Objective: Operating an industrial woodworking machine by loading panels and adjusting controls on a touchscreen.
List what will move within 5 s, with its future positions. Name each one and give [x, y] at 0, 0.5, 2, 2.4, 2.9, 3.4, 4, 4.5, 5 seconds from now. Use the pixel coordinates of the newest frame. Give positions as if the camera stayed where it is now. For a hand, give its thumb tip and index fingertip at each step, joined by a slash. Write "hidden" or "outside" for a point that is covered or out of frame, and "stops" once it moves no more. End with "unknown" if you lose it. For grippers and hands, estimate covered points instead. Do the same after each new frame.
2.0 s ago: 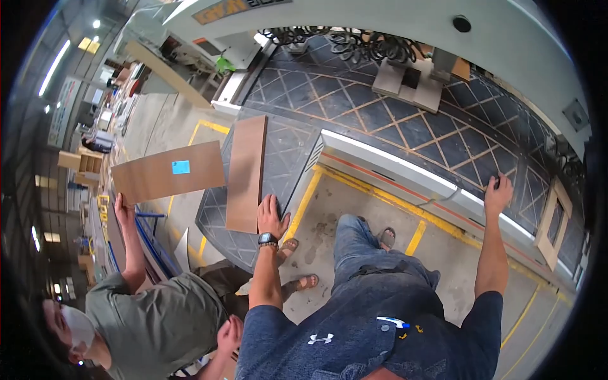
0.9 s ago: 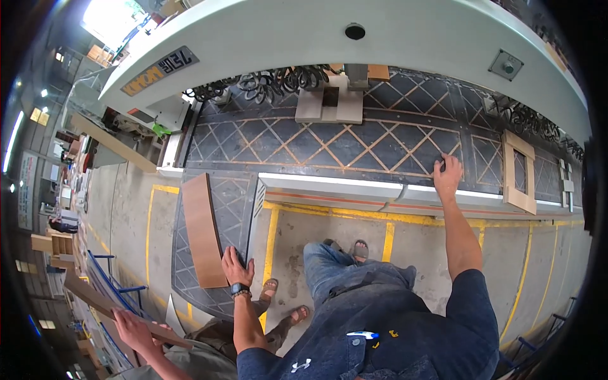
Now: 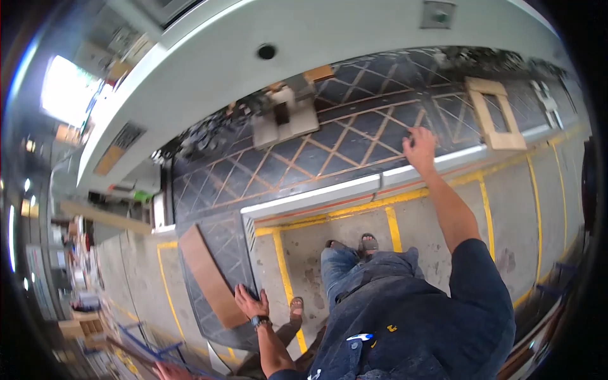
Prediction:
pale wooden frame jig: [284, 118] [284, 118] [280, 124] [277, 122] [278, 128] [261, 164] [255, 165] stops
brown wooden panel with blue sticker: [314, 75] [314, 75] [314, 75] [314, 75] [314, 75] [314, 75] [286, 75] [322, 113] [373, 174]
left hand: [262, 292]/[240, 285] [263, 294]/[239, 289] [318, 130]/[292, 132] [315, 131]/[289, 133] [317, 139]/[291, 140] [300, 185]/[272, 185] [329, 252]/[311, 257] [344, 205]/[327, 201] [347, 170]/[360, 163]
right hand: [406, 139]/[410, 129] [405, 143]/[408, 132] [410, 142]/[410, 133] [407, 145]/[406, 135] [408, 147]/[407, 136] [377, 137]/[370, 126] [309, 65]/[306, 57] [367, 130]/[361, 103] [429, 234]/[440, 190]

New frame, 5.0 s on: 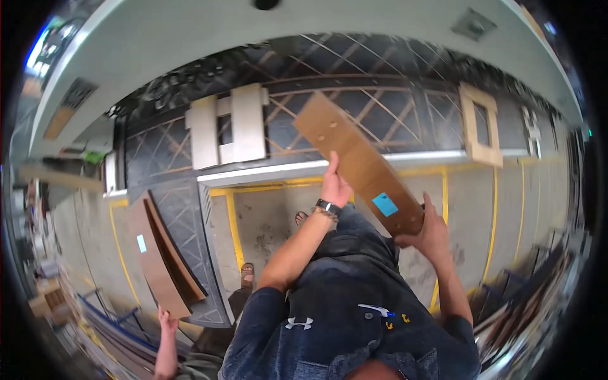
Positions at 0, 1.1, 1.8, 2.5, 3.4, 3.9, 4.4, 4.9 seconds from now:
brown wooden panel with blue sticker: [359, 163] [300, 218] [262, 221] [261, 226] [260, 233] stops
left hand: [331, 152]/[345, 146] [266, 202]/[272, 185] [214, 229]/[222, 206] [214, 238]/[225, 210] [213, 245]/[225, 217] stops
right hand: [402, 236]/[423, 196] [285, 231]/[259, 213] unknown

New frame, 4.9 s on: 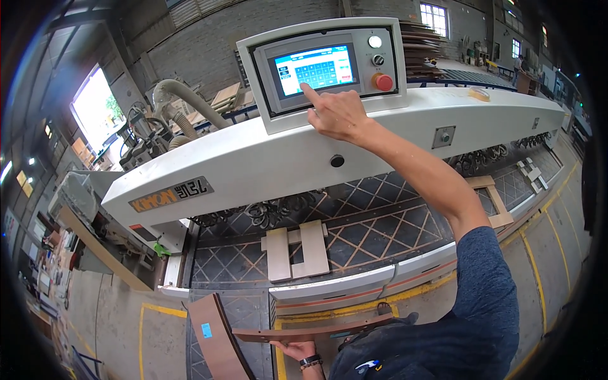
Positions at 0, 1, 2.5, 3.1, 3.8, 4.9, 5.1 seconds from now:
pale wooden frame jig: [296, 250] [296, 250] [296, 250] [296, 250] [303, 238] [318, 216] [325, 214]
brown wooden panel with blue sticker: [313, 333] [312, 332] [339, 200] [325, 198] [348, 184] stops
left hand: [269, 343]/[281, 322] [268, 340]/[280, 321] [348, 301]/[348, 302] [365, 323]/[363, 324] [334, 265]/[306, 243] [345, 237]/[320, 211] [353, 240]/[327, 212]
right hand: [315, 111]/[306, 85] [335, 115]/[331, 85] [371, 209]/[365, 194] [329, 195]/[325, 186] [381, 220]/[383, 206] [377, 220]/[379, 205] [385, 219]/[387, 204]

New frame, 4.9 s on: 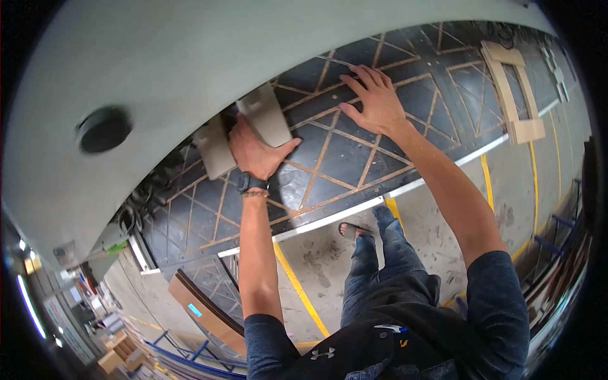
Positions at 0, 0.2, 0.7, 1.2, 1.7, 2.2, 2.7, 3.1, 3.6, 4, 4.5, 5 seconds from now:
left hand: [296, 142]/[244, 114] [310, 150]/[253, 115] [258, 278]/[231, 273] [255, 276]/[230, 270] stops
right hand: [346, 104]/[347, 77] [361, 103]/[362, 76] unknown

